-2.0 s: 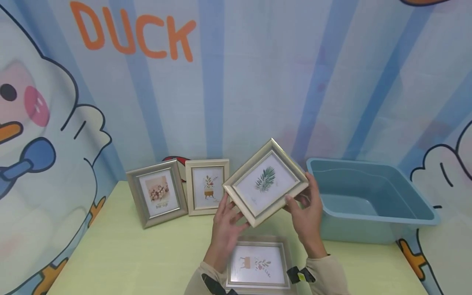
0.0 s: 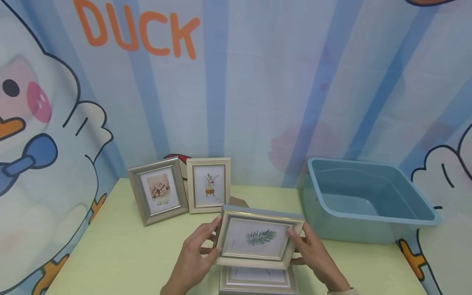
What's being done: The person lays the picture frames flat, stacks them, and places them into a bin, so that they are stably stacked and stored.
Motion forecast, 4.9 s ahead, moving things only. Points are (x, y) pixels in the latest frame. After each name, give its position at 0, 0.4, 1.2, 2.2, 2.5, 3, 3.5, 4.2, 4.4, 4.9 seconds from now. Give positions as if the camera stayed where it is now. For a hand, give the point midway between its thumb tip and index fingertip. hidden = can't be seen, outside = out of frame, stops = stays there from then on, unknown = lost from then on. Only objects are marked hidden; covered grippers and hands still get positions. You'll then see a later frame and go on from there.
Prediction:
champagne picture frame with green leaf print: (258, 238) (256, 236) (253, 248) (259, 252) (263, 252) (255, 247) (248, 253) (245, 254) stops
left hand: (222, 226) (222, 221) (226, 220) (222, 235) (219, 242) (217, 232) (213, 223) (209, 219) (211, 219) (208, 215)
right hand: (284, 218) (282, 220) (279, 239) (291, 245) (294, 244) (284, 235) (287, 234) (281, 242) stops

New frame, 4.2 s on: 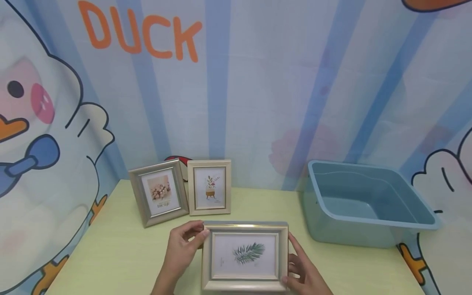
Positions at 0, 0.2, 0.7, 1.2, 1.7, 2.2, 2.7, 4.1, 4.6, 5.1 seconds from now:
champagne picture frame with green leaf print: (246, 256) (246, 257) (245, 253) (250, 257) (254, 262) stops
left hand: (210, 221) (211, 221) (208, 217) (214, 236) (219, 240) (224, 238) (226, 242) (225, 245) (226, 243) (208, 219)
right hand: (281, 245) (281, 246) (280, 246) (284, 252) (288, 256) (288, 250) (287, 250) (287, 253) (287, 252) (281, 215)

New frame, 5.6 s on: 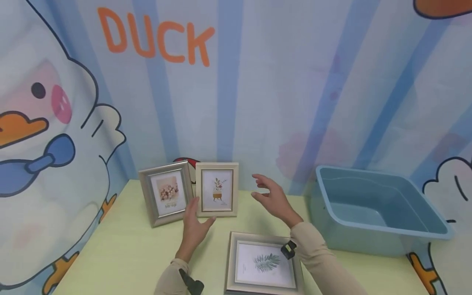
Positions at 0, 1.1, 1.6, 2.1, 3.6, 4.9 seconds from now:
cream picture frame with potted plant print: (217, 189) (219, 191) (222, 194) (230, 189) (255, 205) (260, 236)
left hand: (208, 202) (208, 203) (211, 204) (214, 200) (219, 210) (223, 226)
right hand: (251, 181) (234, 172) (236, 173) (245, 170) (282, 206) (287, 215)

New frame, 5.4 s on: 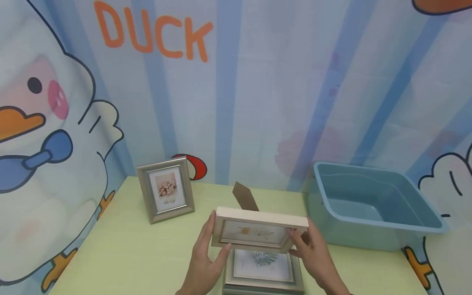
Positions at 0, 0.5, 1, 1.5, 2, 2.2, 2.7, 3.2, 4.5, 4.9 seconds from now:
cream picture frame with potted plant print: (257, 230) (259, 238) (254, 250) (255, 251) (259, 244) (259, 243) (258, 241) (253, 243) (252, 246) (260, 254)
left hand: (223, 220) (230, 217) (226, 231) (226, 233) (223, 238) (222, 236) (224, 221) (218, 215) (217, 216) (222, 232)
right hand: (284, 217) (282, 236) (284, 242) (287, 248) (290, 241) (289, 240) (286, 232) (289, 229) (287, 238) (292, 243)

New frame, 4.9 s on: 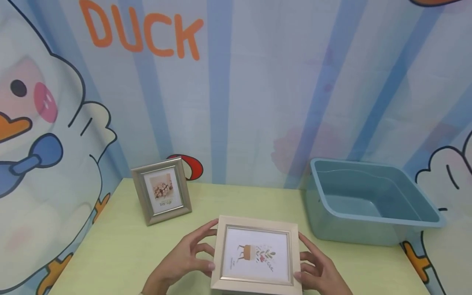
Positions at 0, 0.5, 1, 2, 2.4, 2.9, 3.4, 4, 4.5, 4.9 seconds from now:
left hand: (219, 233) (225, 231) (225, 233) (228, 238) (228, 239) (228, 240) (191, 223) (158, 213) (154, 210) (151, 210)
right hand: (290, 242) (291, 240) (289, 240) (291, 247) (291, 247) (290, 247) (279, 208) (220, 182) (196, 178) (187, 175)

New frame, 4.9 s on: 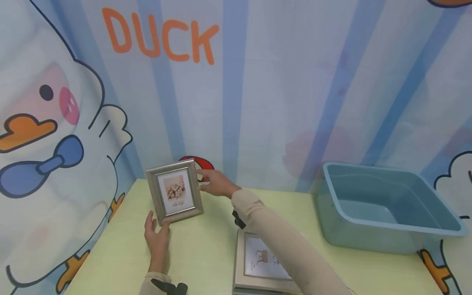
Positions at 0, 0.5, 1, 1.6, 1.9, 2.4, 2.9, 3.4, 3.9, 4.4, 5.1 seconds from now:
silver picture frame with pink bouquet print: (175, 192) (175, 192) (176, 194) (176, 198) (175, 196) (182, 193) (201, 192) (223, 203) (233, 218) (244, 229) (247, 227)
left hand: (164, 210) (164, 208) (168, 208) (166, 209) (160, 210) (163, 210) (178, 209) (189, 209) (197, 212) (206, 218) (215, 213)
right hand: (199, 177) (191, 170) (194, 167) (191, 171) (191, 170) (203, 169) (232, 180) (258, 198) (266, 210) (272, 204) (275, 211)

